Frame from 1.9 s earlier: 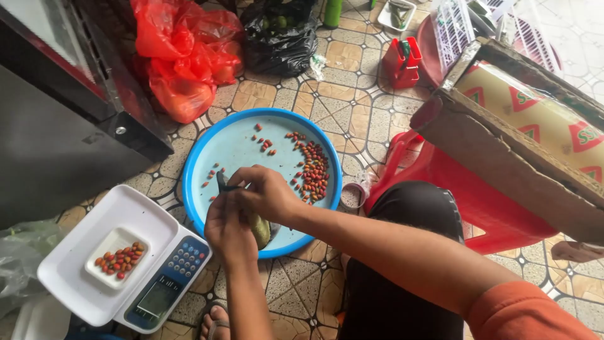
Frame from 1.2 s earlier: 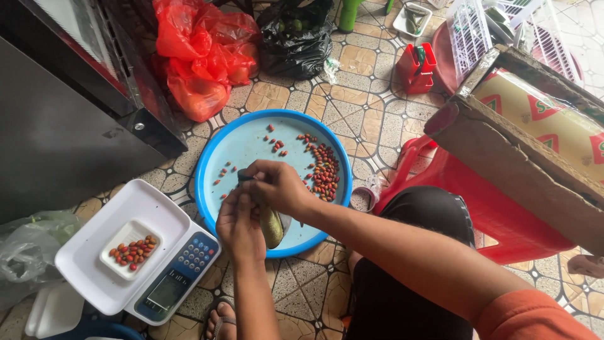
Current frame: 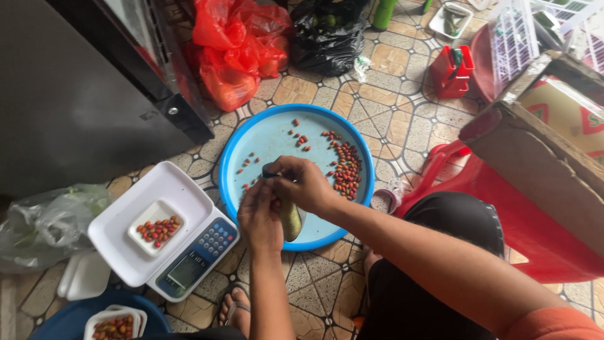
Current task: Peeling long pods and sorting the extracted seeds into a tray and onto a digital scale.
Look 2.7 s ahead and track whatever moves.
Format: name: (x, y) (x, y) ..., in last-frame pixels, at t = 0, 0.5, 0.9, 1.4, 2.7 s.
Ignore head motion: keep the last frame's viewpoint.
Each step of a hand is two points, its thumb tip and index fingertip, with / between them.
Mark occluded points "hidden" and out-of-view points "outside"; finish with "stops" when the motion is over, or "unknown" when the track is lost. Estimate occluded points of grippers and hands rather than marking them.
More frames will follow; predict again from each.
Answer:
olive-green pod-like cloth with black edge: (288, 212) (288, 212) (290, 213) (289, 203) (305, 192)
left hand: (266, 185)/(266, 179) (274, 182)/(274, 176) (284, 184)/(279, 177) (280, 182)/(275, 174) (180, 219)/(176, 220)
right hand: (274, 179)/(266, 175) (273, 184)/(266, 178) (278, 175)/(273, 171) (279, 174)/(273, 169) (313, 150)/(316, 150)

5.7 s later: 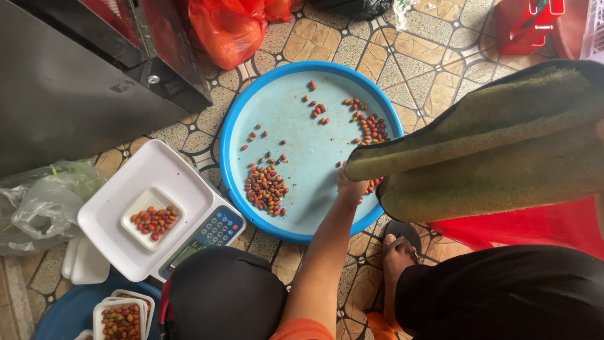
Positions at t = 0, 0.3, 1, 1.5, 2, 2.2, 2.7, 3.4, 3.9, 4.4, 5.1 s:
olive-green pod-like cloth with black edge: hidden hidden hidden (473, 132) (375, 149) (328, 167) (258, 197) (263, 187) (267, 191) (288, 204) (283, 196)
left hand: (370, 171)/(365, 164) (376, 176)/(373, 165) (350, 165)/(352, 162) (343, 187)/(343, 188) (324, 188)/(323, 185) (290, 167)/(287, 160) (248, 180)/(246, 174) (259, 177)/(259, 173) (262, 180)/(260, 175) (269, 178)/(267, 172) (282, 183)/(278, 177)

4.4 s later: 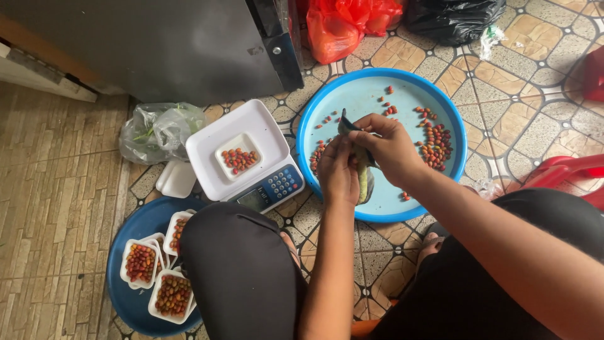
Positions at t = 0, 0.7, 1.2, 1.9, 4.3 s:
olive-green pod-like cloth with black edge: (361, 159) (358, 151) (354, 153) (348, 150) (339, 159)
left hand: (349, 136)/(349, 132) (362, 138)/(360, 133) (351, 136)/(351, 131) (349, 137)/(348, 133) (269, 162)/(270, 162)

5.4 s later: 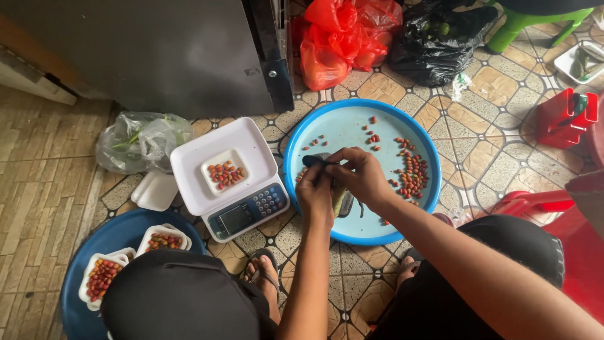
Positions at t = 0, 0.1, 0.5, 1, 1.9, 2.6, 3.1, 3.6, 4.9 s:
olive-green pod-like cloth with black edge: (337, 187) (337, 184) (346, 185) (343, 187) (344, 181) (347, 181) (343, 181) (345, 191) (337, 171)
left hand: (331, 165)/(333, 164) (333, 164)/(337, 161) (342, 164)/(344, 160) (338, 164)/(341, 161) (345, 160)/(344, 156) (341, 157)/(344, 153) (340, 156)/(339, 152) (335, 155)/(338, 154) (338, 160)/(333, 154)
right hand: (327, 166)/(324, 159) (329, 166)/(325, 158) (339, 161)/(330, 157) (335, 158)/(331, 153) (344, 155)/(339, 151) (344, 150)/(341, 151) (336, 155)/(337, 155) (337, 156)/(335, 155) (330, 152)/(332, 153)

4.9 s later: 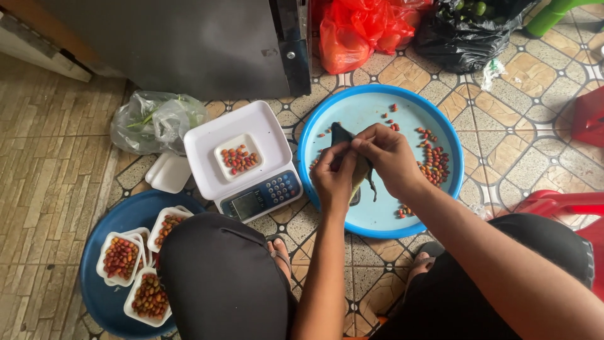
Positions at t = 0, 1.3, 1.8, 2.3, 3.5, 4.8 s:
olive-green pod-like cloth with black edge: (354, 162) (352, 170) (346, 170) (348, 170) (363, 153) (360, 166)
left hand: (356, 151)/(351, 144) (349, 153)/(344, 149) (278, 180)/(267, 161) (324, 181)/(328, 172) (360, 152)/(360, 143) (354, 153)/(353, 147)
right hand: (348, 143)/(350, 144) (354, 148)/(356, 145) (363, 145)/(366, 147) (366, 144)/(370, 145) (372, 138)/(369, 138) (350, 146)/(349, 146)

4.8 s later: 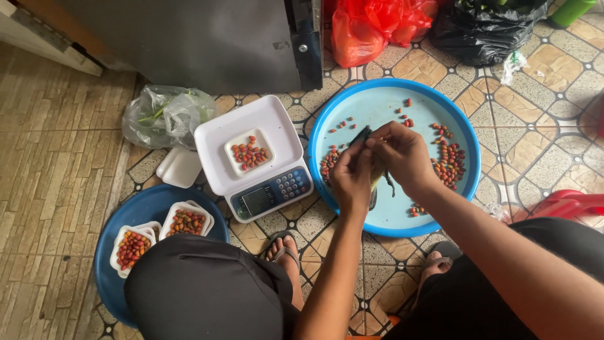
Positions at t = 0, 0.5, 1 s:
olive-green pod-like cloth with black edge: (374, 162) (378, 166) (359, 182)
left hand: (367, 149)/(367, 143) (375, 156)/(370, 146) (309, 151)/(308, 147)
right hand: (364, 142)/(362, 142) (369, 143)/(367, 142) (372, 146)/(375, 149)

